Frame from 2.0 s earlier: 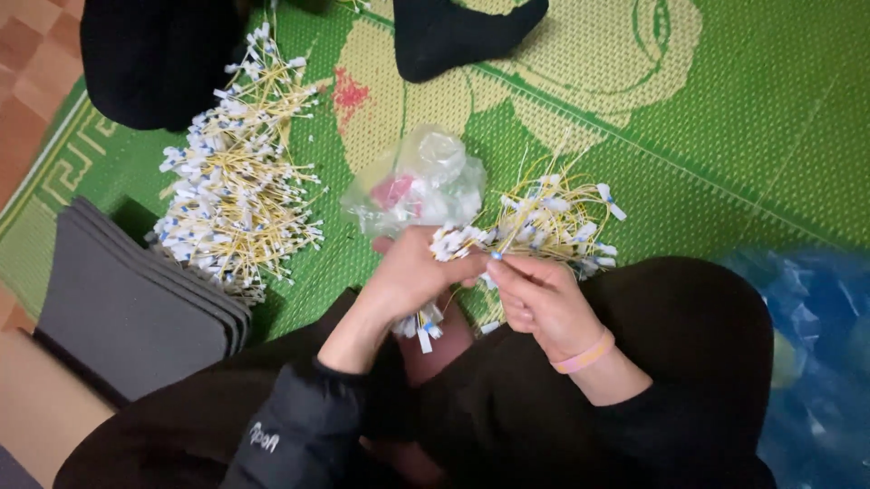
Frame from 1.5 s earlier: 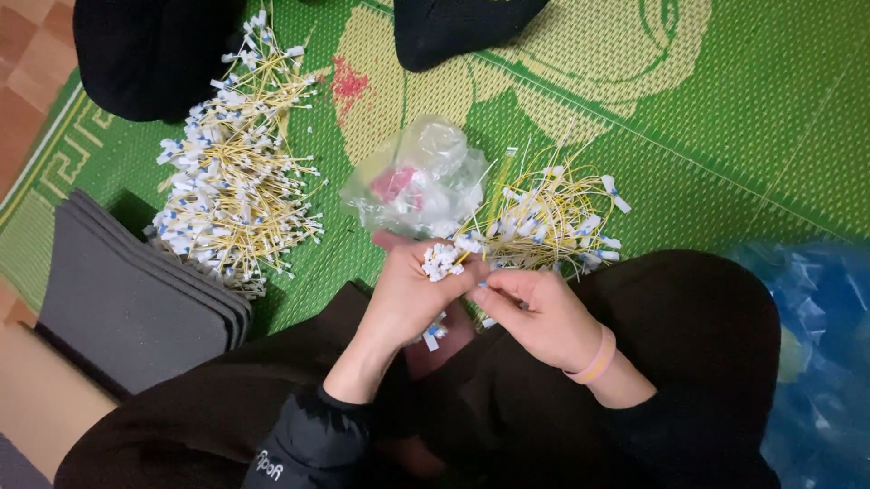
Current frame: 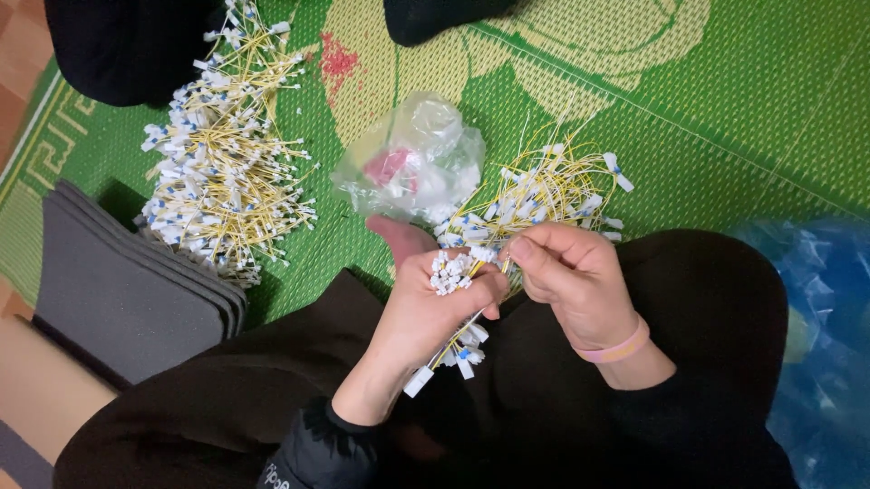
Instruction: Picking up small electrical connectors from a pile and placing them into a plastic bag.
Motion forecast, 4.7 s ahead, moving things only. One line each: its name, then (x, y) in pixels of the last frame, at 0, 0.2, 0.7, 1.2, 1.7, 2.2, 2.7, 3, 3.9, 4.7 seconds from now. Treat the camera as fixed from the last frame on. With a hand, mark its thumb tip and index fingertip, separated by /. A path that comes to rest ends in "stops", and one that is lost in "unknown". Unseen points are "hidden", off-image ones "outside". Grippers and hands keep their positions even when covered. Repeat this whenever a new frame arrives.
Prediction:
bundle of yellow wires with white connectors: (455, 299) (455, 299) (445, 294) (438, 304) (440, 308) (441, 310) (440, 309) (440, 308) (438, 278) (424, 245)
handful of small white plastic housings: hidden hidden (540, 267) (524, 281) hidden hidden hidden hidden hidden hidden
yellow wire with white and blue plug: (455, 334) (456, 333) (440, 332) (438, 327) (443, 325) (441, 330) (441, 331) (439, 333) (440, 305) hidden
left hand: (502, 295)/(497, 299) (499, 285)/(499, 286) (487, 278)/(484, 283) (480, 280)/(476, 287) (482, 287)/(473, 304) (490, 298)/(477, 311) (485, 299)/(476, 311) (481, 296)/(470, 311) (480, 252)/(492, 274) (453, 251)/(472, 230)
right hand: (521, 244)/(505, 259) (518, 244)/(499, 254) (534, 235)/(513, 224) (506, 249)/(494, 236) (503, 262)/(484, 245) (507, 268)/(499, 258) (506, 262)/(495, 262) (503, 264)/(488, 258) (576, 211)/(567, 195) (583, 182)/(562, 170)

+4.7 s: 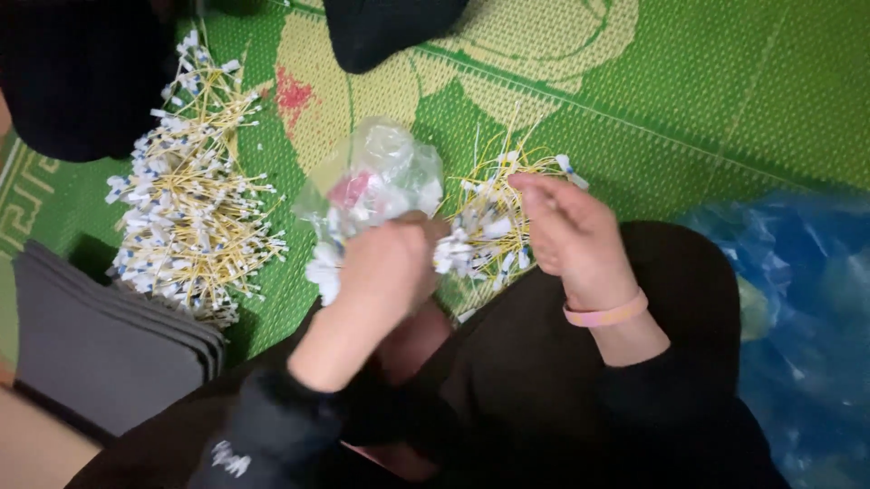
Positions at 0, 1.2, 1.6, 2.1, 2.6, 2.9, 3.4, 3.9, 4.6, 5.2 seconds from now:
bundle of yellow wires with white connectors: (391, 262) (371, 266) (427, 299) (429, 308) (417, 308) (420, 308) (410, 309) (413, 311) stops
yellow wire with white and blue plug: hidden (420, 289) (450, 323) (459, 330) (435, 327) (434, 327) (426, 324) (428, 333) (423, 339) (420, 340)
left hand: (420, 266)/(438, 243) (393, 207)/(402, 225) (475, 297)/(461, 288) (480, 292)/(467, 283) (464, 277)/(453, 275) (462, 285)/(455, 279) (453, 283)/(449, 281) (454, 291)/(450, 284) (452, 297)/(448, 295) (447, 288)/(442, 288)
right hand: (532, 190)/(514, 180) (435, 357)/(456, 380) (492, 251)/(476, 251) (477, 251)/(467, 264) (493, 254)/(471, 228) (479, 249)/(464, 246) (483, 257)/(463, 228) (478, 252)/(461, 243) (472, 276)/(456, 259) (459, 281)/(450, 269)

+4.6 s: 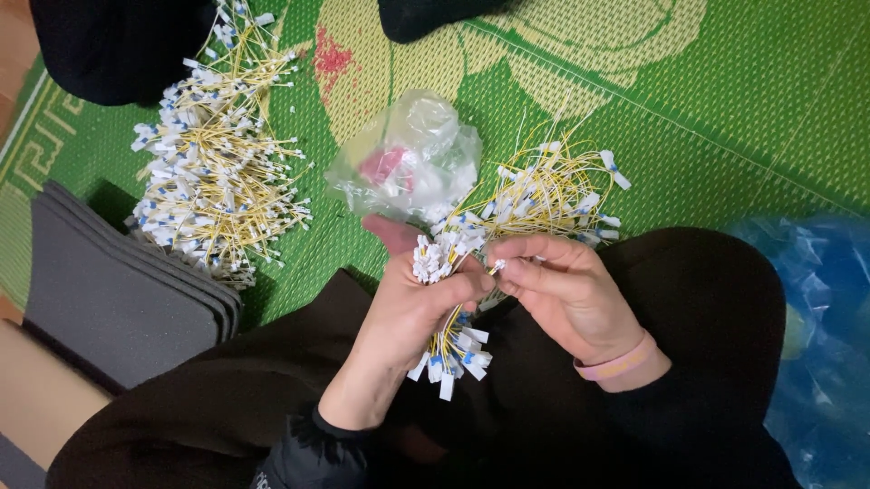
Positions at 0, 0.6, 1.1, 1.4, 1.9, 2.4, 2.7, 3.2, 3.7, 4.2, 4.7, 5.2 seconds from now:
bundle of yellow wires with white connectors: (440, 302) (441, 302) (463, 250) (464, 251) (461, 236) (485, 224) (473, 254) (452, 260) (474, 285) (470, 297) (465, 295) (447, 293)
handful of small white plastic housings: (534, 270) (539, 262) (678, 212) hidden hidden hidden hidden hidden hidden hidden hidden (540, 252)
yellow wire with white and blue plug: (451, 326) (449, 327) (479, 319) hidden hidden hidden hidden hidden hidden hidden hidden hidden
yellow wire with white and blue plug: hidden hidden hidden hidden hidden (537, 193) (544, 216) (487, 276) (487, 318) (463, 347) (459, 341) (434, 340)
left hand: (486, 286)/(481, 283) (479, 276)/(474, 276) (502, 237)/(508, 236) (539, 247)/(533, 242) (543, 233)/(524, 224) (531, 216)/(512, 213) (539, 228)/(515, 242) (495, 219)/(489, 220) (522, 297)/(515, 293) (516, 283)/(504, 310) (515, 275)/(503, 294) (496, 260)/(483, 284)
right hand: (507, 266)/(491, 247) (494, 270)/(486, 257) (707, 165)/(678, 160) (696, 162)/(668, 162) (656, 154)/(622, 160) (568, 197)/(560, 187) (529, 255)/(524, 273) (494, 344)/(484, 346) (542, 247)/(523, 253) (535, 243)/(520, 260) (533, 241)/(519, 256) (548, 228)/(529, 210)

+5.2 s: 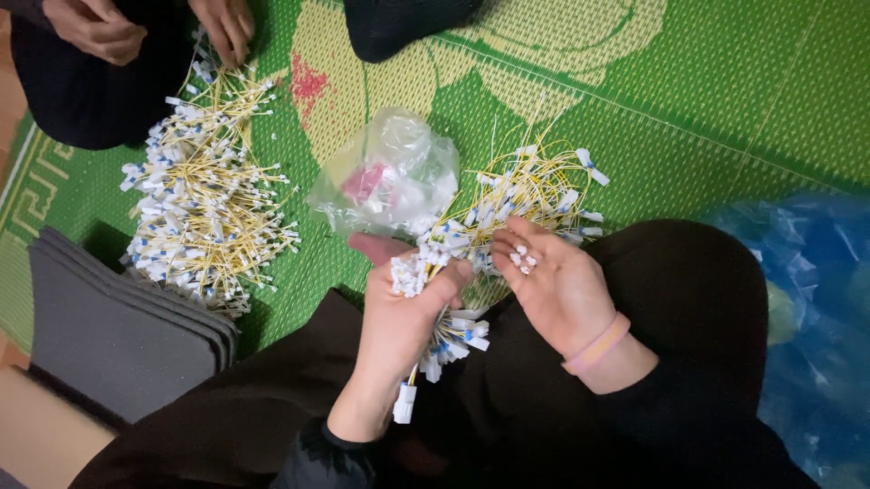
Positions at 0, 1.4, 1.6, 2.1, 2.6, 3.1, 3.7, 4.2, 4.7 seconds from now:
bundle of yellow wires with white connectors: (428, 306) (436, 320) (436, 321) (439, 318) (435, 309) (421, 260) (410, 170) (404, 241) (425, 235)
yellow wire with white and blue plug: (419, 353) (422, 361) (422, 361) (428, 356) (437, 339) (397, 310) hidden hidden hidden
yellow wire with white and blue plug: hidden hidden hidden hidden hidden hidden hidden (476, 211) (482, 228)
left hand: (474, 271)/(464, 295) (457, 293)/(461, 291) (460, 298)/(464, 294) (477, 286)/(472, 291) (479, 288)/(474, 292) (477, 237)/(451, 263) (446, 151)/(449, 158) (411, 227)/(451, 218) (471, 238)/(461, 206)
right hand: (528, 234)/(510, 218) (497, 269)/(482, 257) (497, 273)/(481, 263) (491, 273)/(478, 267) (496, 264)/(483, 253) (560, 205)/(560, 193) (617, 168)/(590, 164) (521, 217)/(506, 187) (525, 211)/(499, 194)

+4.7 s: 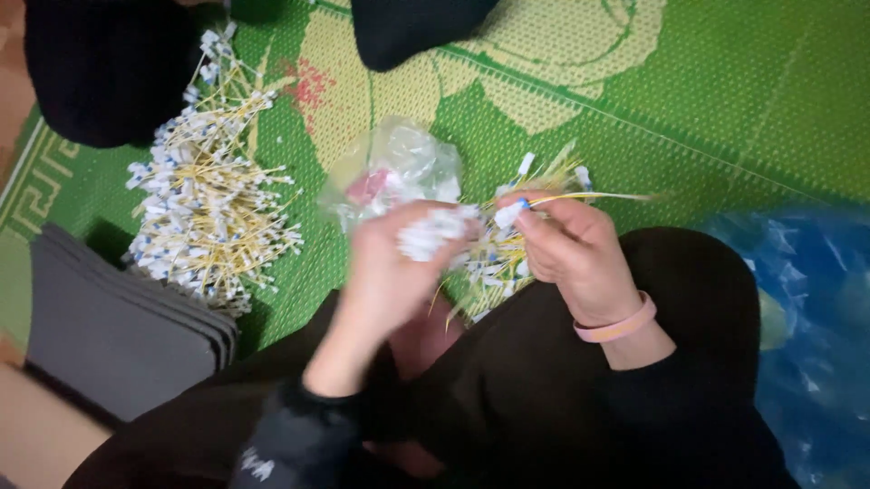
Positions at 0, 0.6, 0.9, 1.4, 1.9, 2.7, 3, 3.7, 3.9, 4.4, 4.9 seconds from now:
bundle of yellow wires with white connectors: (428, 238) (444, 262) (450, 263) (411, 266) (435, 290) (438, 301) (439, 310) (433, 324) stops
yellow wire with white and blue plug: (484, 231) (489, 249) (486, 276) (446, 291) (461, 342) (439, 368) (437, 358) (429, 357) stops
left hand: (472, 241)/(463, 211) (479, 267)/(476, 246) (479, 273)/(470, 258) (447, 224)/(439, 235) (484, 286)/(472, 293) (479, 311)/(473, 318) (478, 295)/(478, 317) (449, 300)/(460, 294) (445, 295)/(454, 291) (453, 283)/(459, 310) (462, 293)/(464, 307)
right hand: (524, 216)/(499, 199) (484, 262)/(479, 286) (481, 288)/(483, 314) (457, 348)/(460, 364) (495, 261)/(485, 265) (493, 257)/(481, 279) (493, 257)/(481, 279) (504, 253)/(489, 238) (500, 259)/(479, 239) (482, 263)/(465, 245) (487, 262)/(462, 270)

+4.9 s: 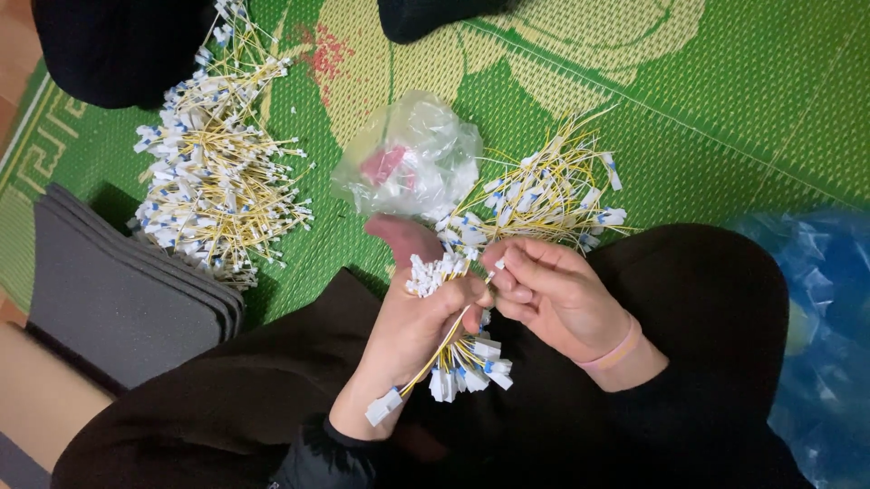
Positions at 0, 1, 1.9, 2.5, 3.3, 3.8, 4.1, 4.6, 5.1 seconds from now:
bundle of yellow wires with white connectors: (447, 318) (453, 316) (410, 236) (434, 244) (424, 268) (454, 278) (458, 284) (453, 290) (451, 297)
yellow wire with white and blue plug: hidden hidden hidden (494, 234) (464, 282) (463, 323) (463, 324) (461, 338) (454, 331)
left hand: (482, 282)/(484, 297) (484, 277)/(486, 287) (424, 228)/(434, 210) (462, 245)/(454, 241) (468, 239)/(454, 246) (500, 289)/(487, 284) (494, 294)/(492, 281) (491, 293)/(487, 307) (487, 296)/(486, 312)
right hand: (509, 250)/(481, 258) (503, 257)/(484, 251) (621, 174)/(599, 175) (526, 231)/(513, 236) (474, 321)/(460, 323) (516, 243)/(500, 240) (512, 253)/(498, 252) (507, 255)/(493, 259) (504, 258)/(492, 271)

